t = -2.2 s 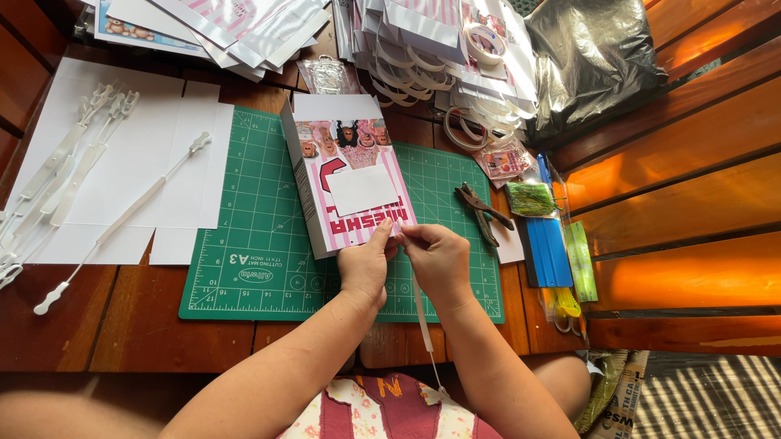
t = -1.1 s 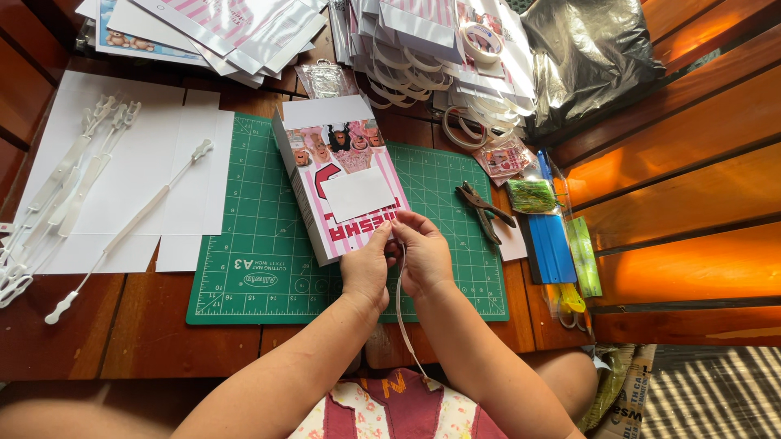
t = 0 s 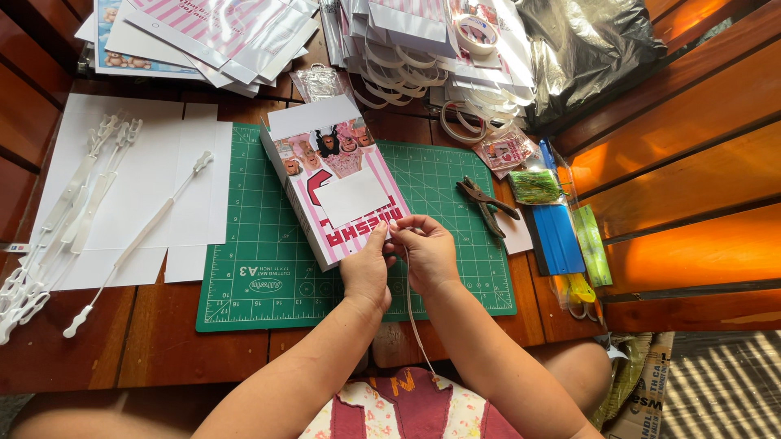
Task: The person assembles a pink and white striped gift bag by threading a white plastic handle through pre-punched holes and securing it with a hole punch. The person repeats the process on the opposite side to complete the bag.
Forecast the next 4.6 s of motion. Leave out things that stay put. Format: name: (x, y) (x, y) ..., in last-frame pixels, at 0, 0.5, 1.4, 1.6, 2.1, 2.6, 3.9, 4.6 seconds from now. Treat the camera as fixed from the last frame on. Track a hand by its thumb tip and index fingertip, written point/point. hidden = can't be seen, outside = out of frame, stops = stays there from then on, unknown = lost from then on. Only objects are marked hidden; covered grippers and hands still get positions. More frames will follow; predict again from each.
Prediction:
white plastic bag handle: (411, 315) (415, 314) (406, 316) (406, 317) (421, 321) (439, 276) hidden hidden
left hand: (384, 218)/(385, 230) (379, 216)/(380, 230) (381, 215)/(381, 225) (378, 216)/(379, 226) (380, 217)/(368, 217) (346, 255)/(348, 265) (361, 242)/(358, 243) (363, 243)/(358, 241)
right hand: (388, 225)/(396, 221) (397, 226)/(407, 233) (382, 235)/(387, 239) (384, 243)/(389, 243) (459, 400)/(443, 398) (406, 350)/(405, 350) (370, 242)/(368, 232) (370, 245)/(362, 233)

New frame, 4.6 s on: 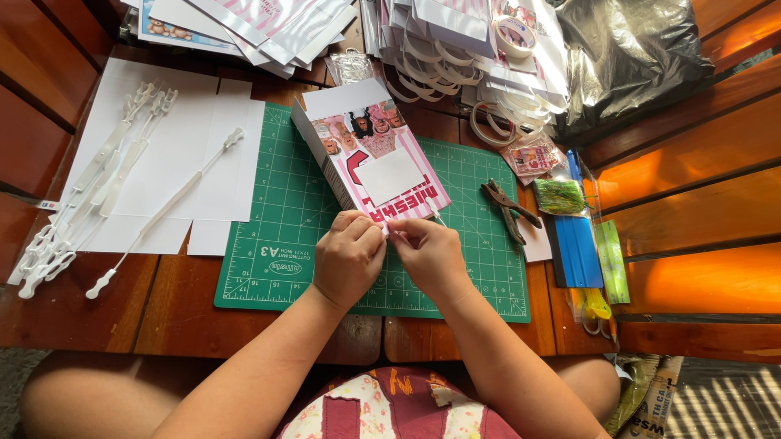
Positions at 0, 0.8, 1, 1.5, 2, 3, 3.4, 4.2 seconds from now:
pink and white striped gift bag: (369, 159) (376, 159) (377, 160) (378, 160) (379, 160) (367, 139) stops
white plastic bag handle: hidden (408, 261) (422, 279) (427, 280) (428, 280) (381, 263) stops
left hand: (388, 234)/(385, 232) (393, 240)/(390, 236) (392, 241)/(388, 236) (390, 240)/(387, 240) (389, 238)/(386, 239) (336, 203)/(332, 196) stops
right hand: (395, 237)/(388, 224) (386, 221)/(392, 213) (386, 223)/(391, 210) (387, 228)/(393, 219) (390, 229)/(397, 212) (437, 214)/(425, 198) (432, 247)/(415, 236) (439, 257)/(418, 258)

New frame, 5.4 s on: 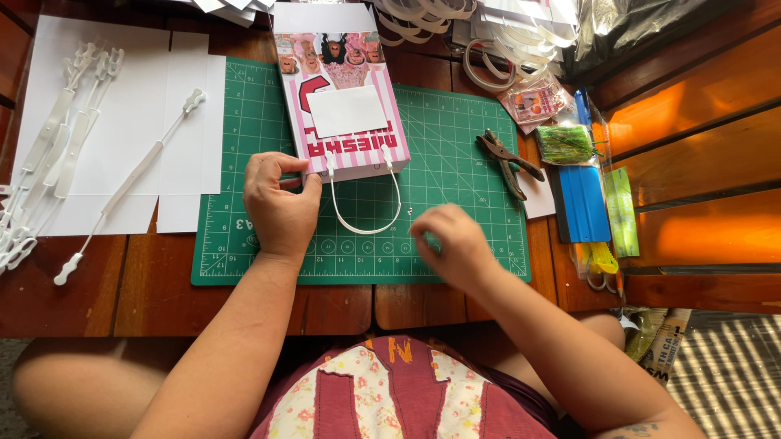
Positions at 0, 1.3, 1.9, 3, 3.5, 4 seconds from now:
left hand: (311, 174)/(304, 168) (322, 178)/(313, 168) (307, 168)/(297, 163) (307, 165)/(301, 162) (301, 166)/(293, 163) (296, 164)/(285, 164)
right hand: (415, 233)/(411, 231) (425, 212)/(418, 204) (675, 340)/(673, 334) (622, 376)/(629, 356) (684, 268)/(679, 262) (417, 219)/(416, 213)

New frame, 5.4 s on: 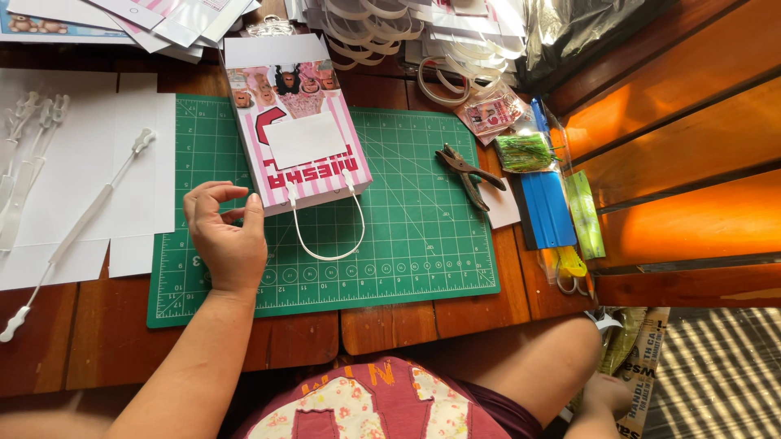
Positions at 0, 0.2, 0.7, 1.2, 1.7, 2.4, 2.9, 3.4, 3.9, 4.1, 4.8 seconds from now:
pink and white striped gift bag: (295, 123) (295, 123) (295, 123) (286, 124) (313, 133) (347, 122) (337, 131) (304, 154) (304, 158) (302, 156) (288, 156)
white plastic bag handle: (332, 259) (332, 259) (332, 259) (332, 259) (340, 299) (407, 302) (369, 315) (355, 294) (350, 296) (350, 295) (323, 304)
small white paper card: (306, 140) (306, 140) (306, 140) (295, 142) (325, 173) (371, 205) (403, 228) (713, 391) (652, 381) (718, 372) (430, 233)
left hand: (252, 196)/(242, 193) (252, 197)/(241, 192) (255, 212)/(248, 178) (273, 170)/(249, 165) (295, 192)/(253, 158) (372, 264)/(318, 168) (339, 225)/(364, 206) (341, 258)/(353, 243) (333, 227)/(339, 219) (336, 209)/(320, 194) (319, 189)/(318, 199)
right hand: (595, 370)/(600, 378) (617, 359)/(610, 370) (600, 262)/(583, 260) (305, 143)/(324, 107) (327, 183)/(353, 136) (373, 180)/(359, 152) (405, 212)/(410, 195) (715, 410)/(740, 416) (659, 407)/(656, 406) (707, 390)/(728, 397) (455, 196)/(476, 170)

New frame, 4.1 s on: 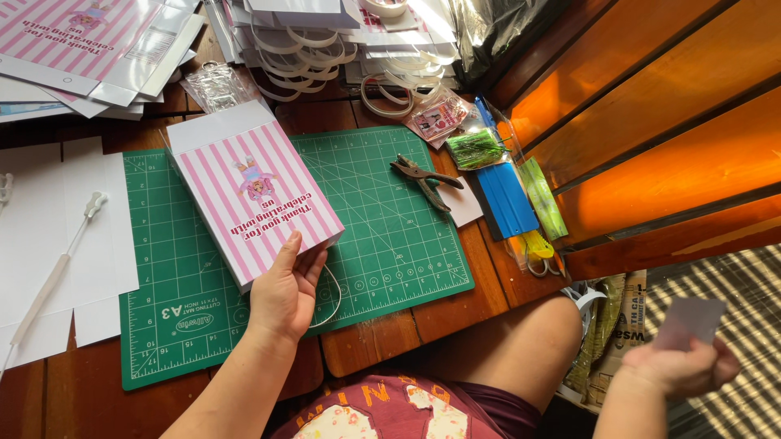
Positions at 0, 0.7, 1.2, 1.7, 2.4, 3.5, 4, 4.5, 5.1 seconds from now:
pink and white striped gift bag: (254, 193) (235, 197) (222, 192) (166, 154) (166, 168) (162, 168) (169, 171) stops
white plastic bag handle: (327, 318) (301, 332) (304, 326) (293, 279) hidden hidden hidden hidden hidden
small white paper card: (688, 324) (394, 244) stops
metal hole punch pliers: (422, 179) (422, 179) (424, 153) (323, 257) (307, 246) stops
left hand: (296, 238)/(280, 226) (273, 223)/(275, 232) (267, 222)/(263, 222) (254, 205)/(224, 200) (270, 216)/(219, 207) (277, 215)/(213, 207) (277, 213)/(229, 208) (269, 210)/(229, 205) (283, 222)/(228, 212)
right hand: (683, 344)/(703, 347) (415, 203)/(430, 175) (426, 170)/(432, 153) (315, 268)/(307, 262) (300, 258)/(305, 283) (302, 258)/(313, 282) (300, 255)/(312, 281) (300, 249)/(304, 268) (307, 251)/(308, 275)

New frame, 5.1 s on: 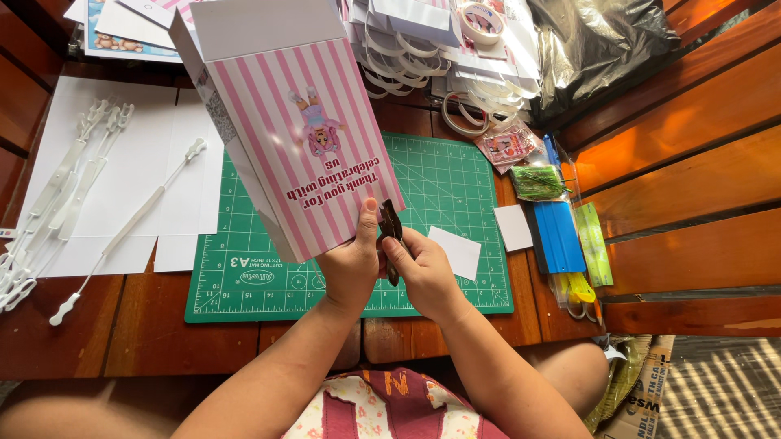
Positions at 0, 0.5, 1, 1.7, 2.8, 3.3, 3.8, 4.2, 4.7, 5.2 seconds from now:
pink and white striped gift bag: (300, 134) (304, 135) (304, 135) (278, 138) (452, 99) (464, 103) (375, 138) (346, 134) (357, 138) (363, 138)
white plastic bag handle: hidden hidden hidden (361, 264) (406, 238) (410, 244) (387, 298) (384, 283) (374, 274) (379, 268)
metal hole punch pliers: (390, 229) (395, 229) (395, 229) (391, 250) (516, 144) (528, 151) (460, 164) (468, 205) (392, 264) (396, 257)
left hand: (376, 205)/(331, 184) (382, 211)/(339, 190) (380, 207)/(336, 188) (341, 192)/(305, 183) (331, 204)/(332, 206) (298, 204)/(315, 185) (353, 180)/(331, 157) (344, 178)/(317, 158) (369, 186)/(322, 154) (373, 188)/(323, 151)
right hand: (385, 237)/(379, 260) (388, 239)/(382, 263) (387, 238)/(383, 263) (382, 264)/(386, 274) (474, 149)/(490, 144) (491, 152)/(502, 146) (437, 178)/(439, 166) (455, 209)/(445, 212) (381, 275)/(374, 279) (385, 269)/(379, 278)

